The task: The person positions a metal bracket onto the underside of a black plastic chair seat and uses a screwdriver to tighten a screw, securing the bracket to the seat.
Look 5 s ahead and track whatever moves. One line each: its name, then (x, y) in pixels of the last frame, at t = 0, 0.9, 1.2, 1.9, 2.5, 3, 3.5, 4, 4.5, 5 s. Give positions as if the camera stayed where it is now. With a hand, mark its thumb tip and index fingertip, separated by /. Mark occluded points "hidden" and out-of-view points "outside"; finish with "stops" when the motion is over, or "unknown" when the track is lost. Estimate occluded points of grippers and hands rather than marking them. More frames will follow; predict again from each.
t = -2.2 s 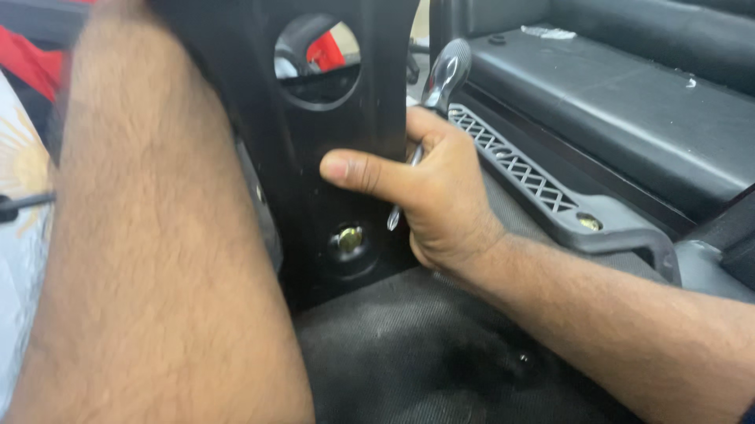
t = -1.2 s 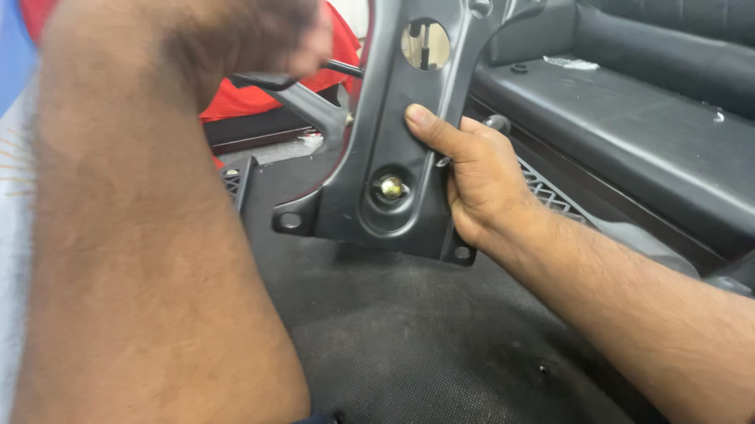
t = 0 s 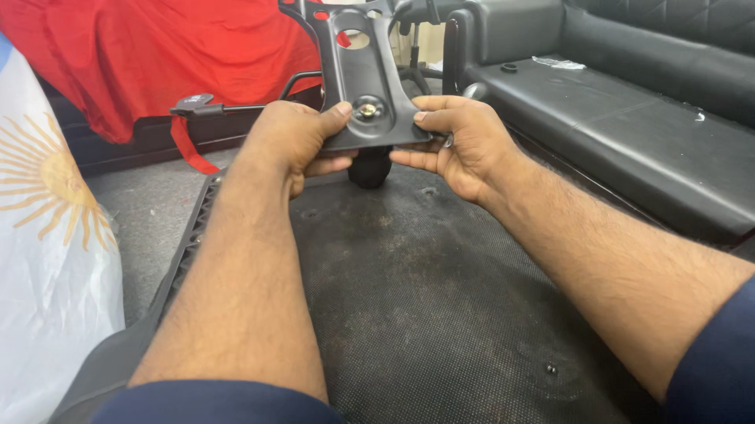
black metal chair mechanism bracket: (360, 77) (319, 114) (315, 113) (326, 131) (331, 150) (331, 160) (323, 157) (332, 94) stops
black-handled screwdriver: (468, 101) (445, 83) (440, 87) (431, 109) (426, 122) (409, 147) (407, 149) (456, 98) (458, 112) (445, 90)
black chair seat with armrests: (401, 300) (401, 300) (401, 300) (401, 300) (401, 300) (401, 300) (401, 300) (377, 289) (362, 289) (337, 276)
left hand: (348, 105)/(347, 131) (324, 106)/(331, 107) (326, 112)/(333, 111) (324, 130)/(330, 129) (323, 141)/(329, 144) (328, 175)/(331, 176) (311, 176)/(312, 180) (243, 193)/(232, 184) (217, 187)/(198, 178) (190, 157)/(178, 152)
right hand: (422, 111)/(410, 108) (402, 95)/(388, 88) (397, 104)/(391, 100) (392, 125)/(390, 124) (391, 138)/(387, 139) (395, 164)/(386, 159) (406, 169)/(394, 159) (437, 132)/(433, 129) (459, 160)/(465, 155) (446, 148)/(442, 138)

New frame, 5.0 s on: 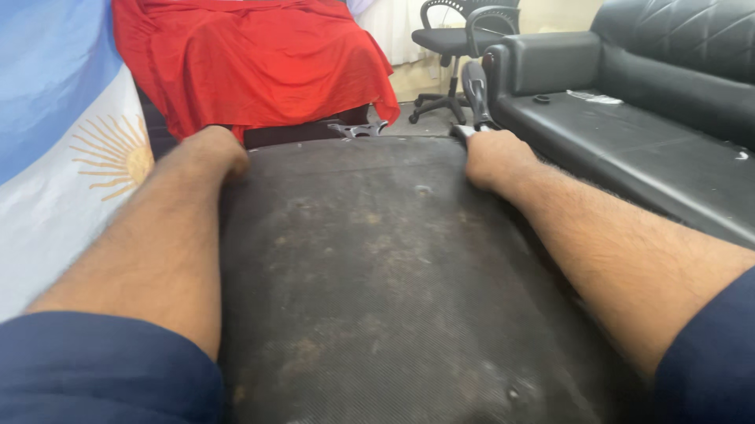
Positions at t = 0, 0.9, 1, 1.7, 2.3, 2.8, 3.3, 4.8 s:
black-handled screwdriver: (479, 104) (598, 80) (599, 84) (589, 80) (576, 70) (575, 68) (568, 74) (554, 77)
left hand: (241, 172)/(230, 167) (563, 205)/(550, 193) (564, 206)/(554, 197) (558, 195)/(541, 201) (548, 192)/(534, 192) (547, 195)/(531, 193) (548, 194)/(536, 190) (540, 181)/(538, 182)
right hand: (480, 160)/(477, 150) (592, 113)/(576, 97) (591, 116)/(579, 98) (585, 112)/(571, 83) (577, 100)/(553, 79) (568, 95)/(557, 58) (587, 89)/(566, 62) (550, 46)/outside

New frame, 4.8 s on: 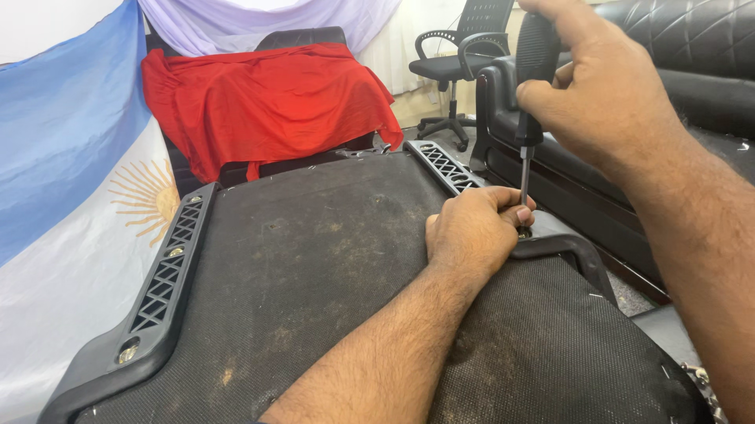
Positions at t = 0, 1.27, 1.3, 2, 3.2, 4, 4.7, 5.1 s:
black-handled screwdriver: (531, 118) (540, 116) (541, 115) (541, 116) (546, 118) (546, 114) (547, 117) (554, 120)
left hand: (529, 209)/(529, 210) (537, 217)/(528, 215) (536, 216)/(528, 214) (541, 221)/(522, 221) (538, 227)/(520, 222) (528, 222)/(523, 211) stops
right hand: (525, 92)/(548, 10) (558, 58)/outside (559, 57)/outside (519, 187)/(516, 181) (521, 187)/(515, 178) (522, 187)/(517, 178) (530, 176)/(521, 169) (529, 180)/(523, 169)

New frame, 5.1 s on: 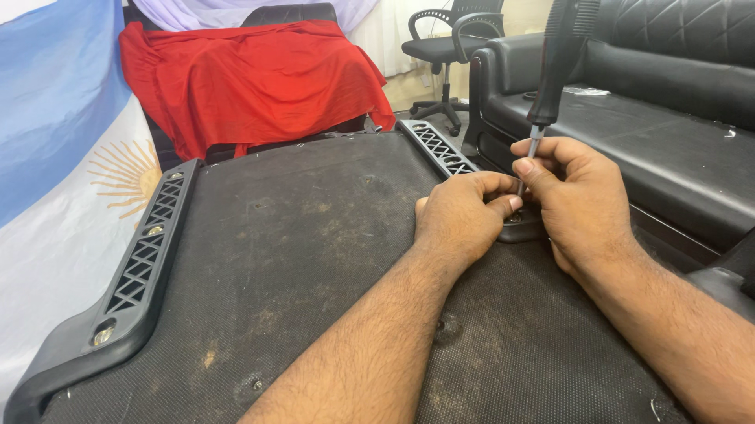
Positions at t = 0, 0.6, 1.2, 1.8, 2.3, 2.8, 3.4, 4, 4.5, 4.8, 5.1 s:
left hand: (521, 200)/(516, 193) (530, 208)/(514, 203) (525, 206)/(514, 200) (523, 208)/(512, 204) (528, 211)/(512, 204) (532, 213)/(512, 204) (525, 205)/(510, 205) (521, 206)/(518, 197) (523, 209)/(512, 200) stops

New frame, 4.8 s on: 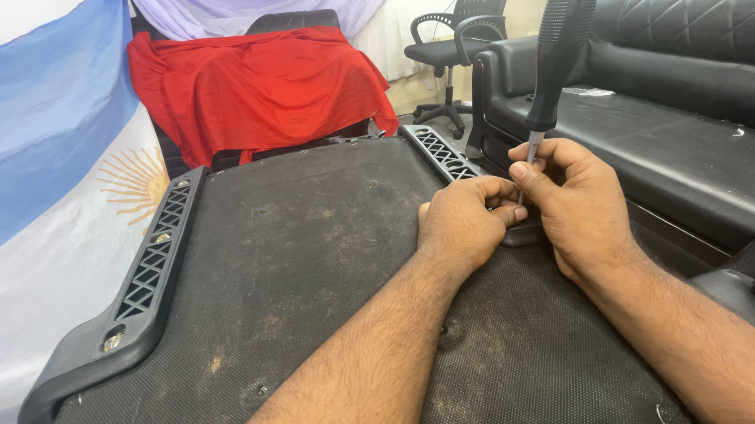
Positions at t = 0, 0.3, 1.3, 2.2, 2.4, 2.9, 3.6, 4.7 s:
black-handled screwdriver: (545, 104) (549, 102) (548, 96) (553, 98) (544, 96) (540, 100) (563, 96) (557, 94)
left hand: (526, 211)/(516, 201) (527, 214)/(517, 202) (521, 204)/(515, 201) stops
right hand: (517, 168)/(513, 159) (520, 166)/(511, 159) (521, 169)/(513, 160) (519, 169)/(514, 159) (525, 167)/(515, 151) (521, 165)/(511, 157) (521, 165)/(517, 148) (528, 162)/(523, 144)

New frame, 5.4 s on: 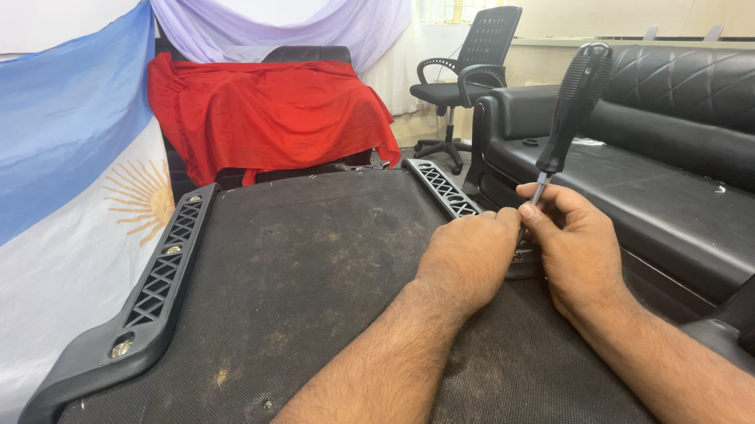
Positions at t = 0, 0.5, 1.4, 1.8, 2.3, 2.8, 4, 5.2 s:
black-handled screwdriver: (556, 147) (543, 148) (537, 146) (558, 149) (540, 145) (534, 144) (550, 144) (530, 150)
left hand: (503, 241)/(500, 230) (518, 247)/(513, 242) (525, 252)/(514, 245) (524, 253)/(514, 243) (522, 251)/(510, 246) (524, 251)/(512, 246) (526, 254)/(509, 247) (520, 252)/(504, 248)
right hand: (523, 207)/(517, 193) (525, 208)/(516, 188) (511, 213)/(509, 199) (524, 206)/(520, 190) (513, 209)/(509, 192) (519, 207)/(507, 193) (523, 203)/(518, 188) (507, 213)/(505, 202)

